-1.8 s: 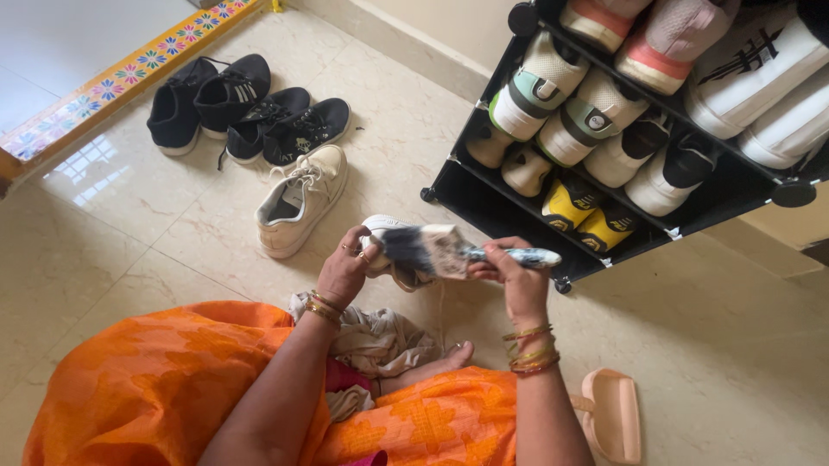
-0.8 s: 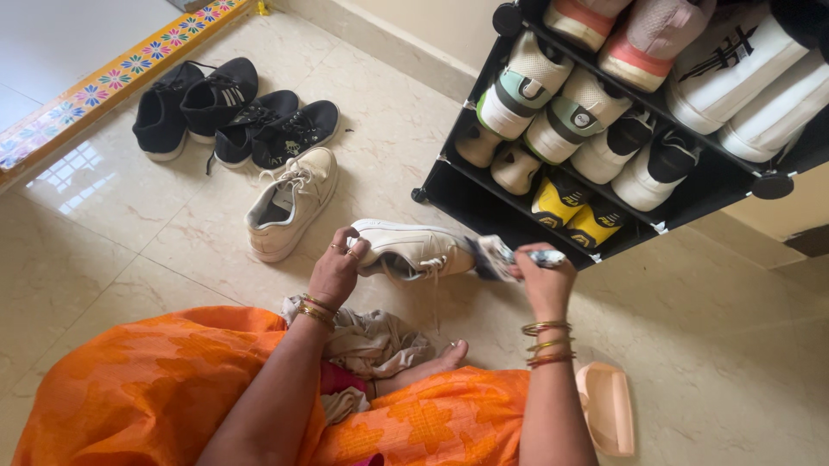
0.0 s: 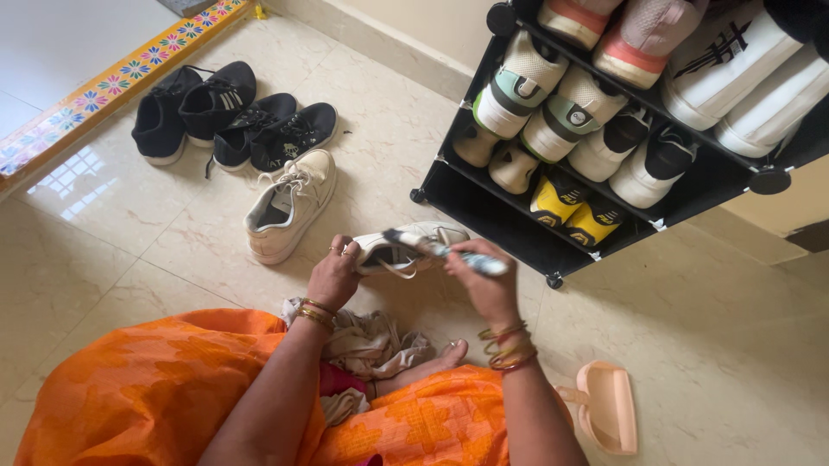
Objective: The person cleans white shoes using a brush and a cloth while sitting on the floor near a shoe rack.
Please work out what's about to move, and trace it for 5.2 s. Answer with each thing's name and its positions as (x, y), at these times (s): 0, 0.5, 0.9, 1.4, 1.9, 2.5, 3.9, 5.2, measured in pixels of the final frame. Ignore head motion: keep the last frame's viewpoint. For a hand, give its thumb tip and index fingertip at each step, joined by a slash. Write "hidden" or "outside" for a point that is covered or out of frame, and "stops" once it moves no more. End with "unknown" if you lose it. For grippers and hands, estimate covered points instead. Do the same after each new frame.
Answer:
white lace-up sneaker: (407, 250) (402, 246) (386, 227) (384, 242) (386, 240) (384, 234) (403, 251) (407, 252)
paintbrush with black bristles: (443, 250) (477, 247) (411, 272) (459, 232) (444, 248) (403, 263) (474, 235) (486, 244)
left hand: (362, 270)/(359, 251) (376, 268)/(355, 255) (362, 247)/(356, 237) (333, 244)/(352, 246) (332, 248)/(349, 252) (329, 250)/(340, 246) (366, 266)/(353, 245) (349, 262)/(355, 245)
right hand: (460, 252)/(460, 248) (487, 243)/(487, 242) (436, 277)/(434, 271) (473, 239)/(474, 233) (474, 240)/(472, 238) (440, 260)/(436, 257) (502, 237)/(502, 233) (503, 241)/(503, 242)

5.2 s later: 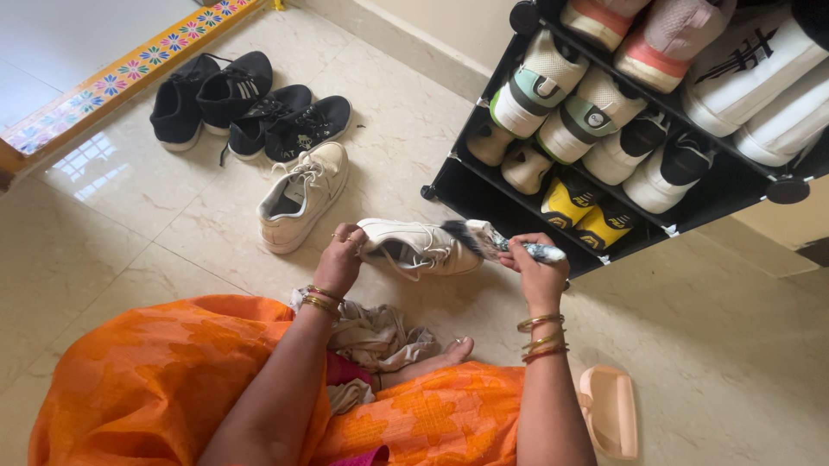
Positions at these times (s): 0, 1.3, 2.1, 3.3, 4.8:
white lace-up sneaker: (417, 247) (396, 244) (392, 232) (403, 241) (404, 242)
paintbrush with black bristles: (497, 242) (476, 231) (451, 237) (452, 260) (447, 253)
left hand: (359, 254)/(365, 238) (375, 263)/(347, 233) (373, 262)/(345, 237) (371, 270)/(350, 238) (372, 269)/(354, 234)
right hand: (515, 240)/(515, 241) (497, 242)/(498, 239) (463, 243)/(462, 241) (463, 261)/(464, 259) (460, 262)/(465, 256)

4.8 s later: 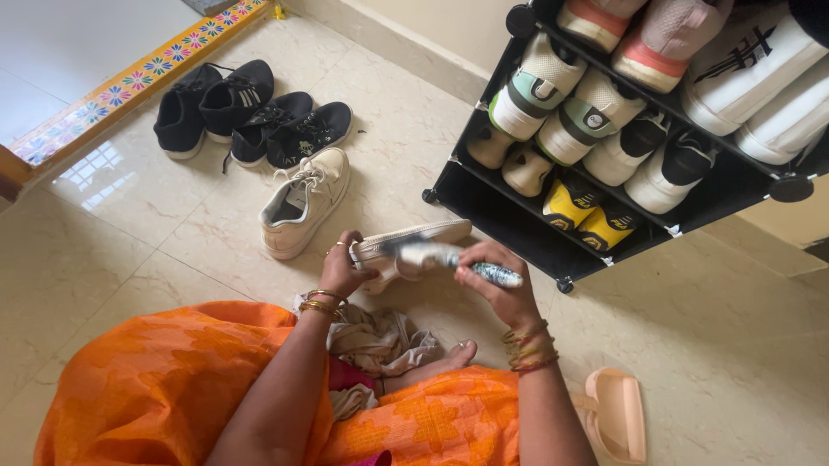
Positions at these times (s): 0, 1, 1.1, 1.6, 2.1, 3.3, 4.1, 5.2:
white lace-up sneaker: (408, 247) (410, 237) (410, 238) (411, 235) (406, 243) (408, 231) (403, 238) (389, 220)
paintbrush with black bristles: (449, 259) (401, 273) (405, 273) (420, 259) (485, 233) (404, 266) (454, 242) (443, 255)
left hand: (376, 275)/(358, 239) (372, 262)/(357, 237) (370, 266)/(356, 237) (380, 271)/(358, 235) (380, 269)/(360, 235) (372, 267)/(363, 240) (374, 266)/(368, 252) (345, 238)/(362, 267)
right hand: (463, 268)/(468, 261) (407, 294)/(402, 281) (413, 299)/(408, 283) (428, 273)/(429, 259) (495, 244)/(498, 235) (413, 286)/(409, 276) (462, 264)/(463, 251) (480, 255)/(475, 250)

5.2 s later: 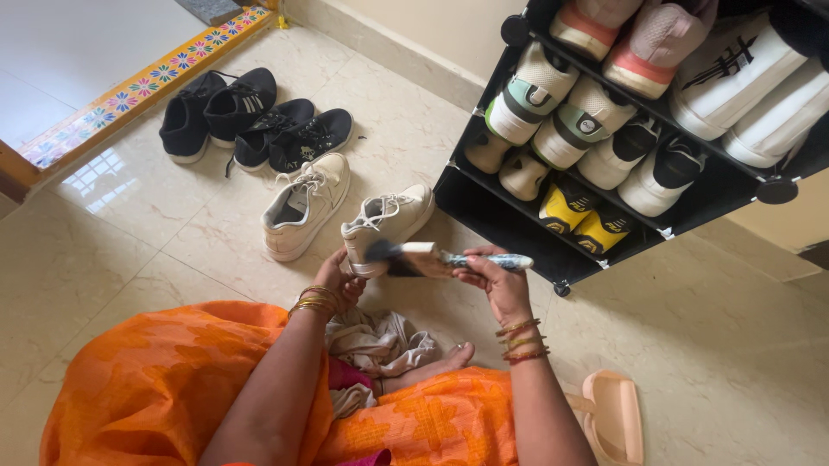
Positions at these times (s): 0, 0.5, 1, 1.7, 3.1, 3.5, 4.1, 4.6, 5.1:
paintbrush with black bristles: (440, 259) (485, 233) (409, 282) (414, 261) (403, 288) (496, 243) (484, 257) (495, 273) (505, 291)
left hand: (344, 244)/(361, 272) (345, 244)/(361, 273) (351, 244)/(355, 255) (357, 245)/(365, 270) (325, 243)/(339, 257) (327, 247)/(340, 266) (328, 255)/(341, 273) (370, 276)/(367, 287) (380, 345)/(375, 333)
right hand: (477, 258)/(472, 253) (491, 243)/(494, 235) (445, 282)/(439, 276) (430, 278)/(429, 272) (426, 291)/(424, 282) (497, 243)/(502, 242) (493, 246)/(496, 249) (503, 259)/(506, 262) (516, 277)/(519, 279)

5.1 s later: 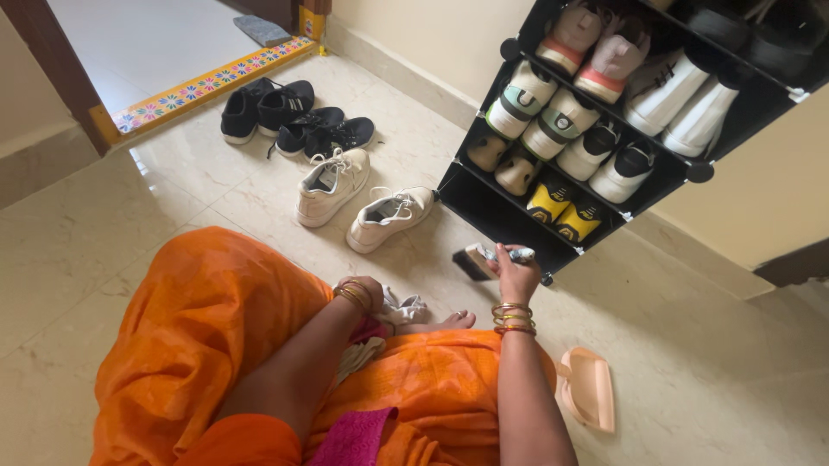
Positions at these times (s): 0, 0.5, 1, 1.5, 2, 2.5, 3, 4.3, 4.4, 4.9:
white lace-up sneaker: (390, 217) (390, 217) (390, 217) (391, 217) (392, 230) (400, 232) stops
paintbrush with black bristles: (490, 259) (490, 256) (464, 238) (457, 195) (450, 217) (454, 221) (464, 204) (470, 228) (496, 228) (479, 226)
left hand: (379, 309)/(374, 301) (364, 309)/(363, 304) (385, 267)/(362, 263) (358, 237)/(352, 228) (362, 254)/(363, 230) stops
right hand: (499, 246)/(501, 249) (501, 244)/(503, 247) (487, 229)/(489, 233) (465, 189)/(464, 189) (468, 208)/(466, 212) (473, 213)/(470, 215) (484, 207)/(481, 206) (487, 222)/(484, 222) (504, 223)/(503, 225) (492, 219)/(491, 222)

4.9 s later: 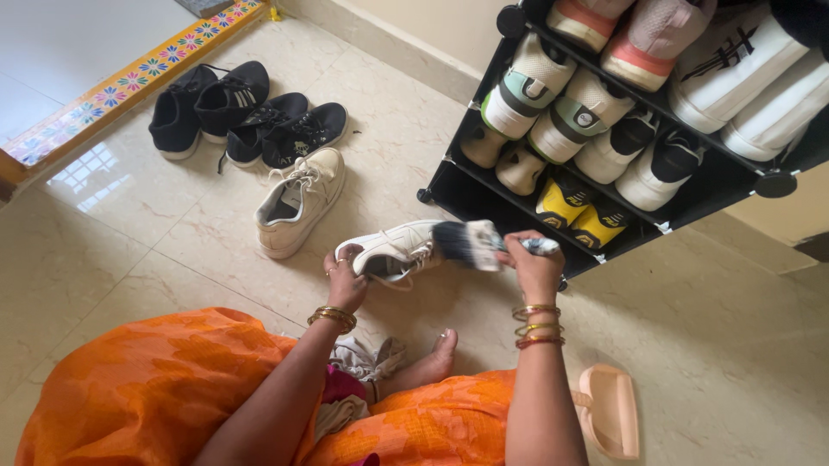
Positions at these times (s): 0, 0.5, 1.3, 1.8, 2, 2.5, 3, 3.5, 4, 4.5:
white lace-up sneaker: (398, 250) (398, 249) (401, 250) (402, 246) (401, 246) (400, 248) (398, 241) (390, 235) (379, 227) (357, 147)
paintbrush with black bristles: (492, 245) (488, 255) (435, 239) (449, 238) (448, 238) (446, 230) (463, 250) (473, 233) (443, 253) (450, 239)
left hand: (356, 278)/(358, 248) (357, 278)/(359, 247) (361, 285)/(353, 245) (366, 282)/(350, 245) (367, 279)/(350, 245) (366, 277)/(350, 244) (381, 260)/(360, 260) (383, 265)/(366, 266) (374, 261)/(361, 263) (338, 216)/(322, 182)
right hand: (508, 235)/(507, 238) (507, 241)/(510, 246) (446, 250)/(448, 241) (454, 244)/(457, 238) (458, 242)/(460, 237) (470, 236)/(471, 232) (475, 244)/(477, 245) (477, 241)/(481, 239) (473, 245)/(476, 244) (485, 236)/(487, 234)

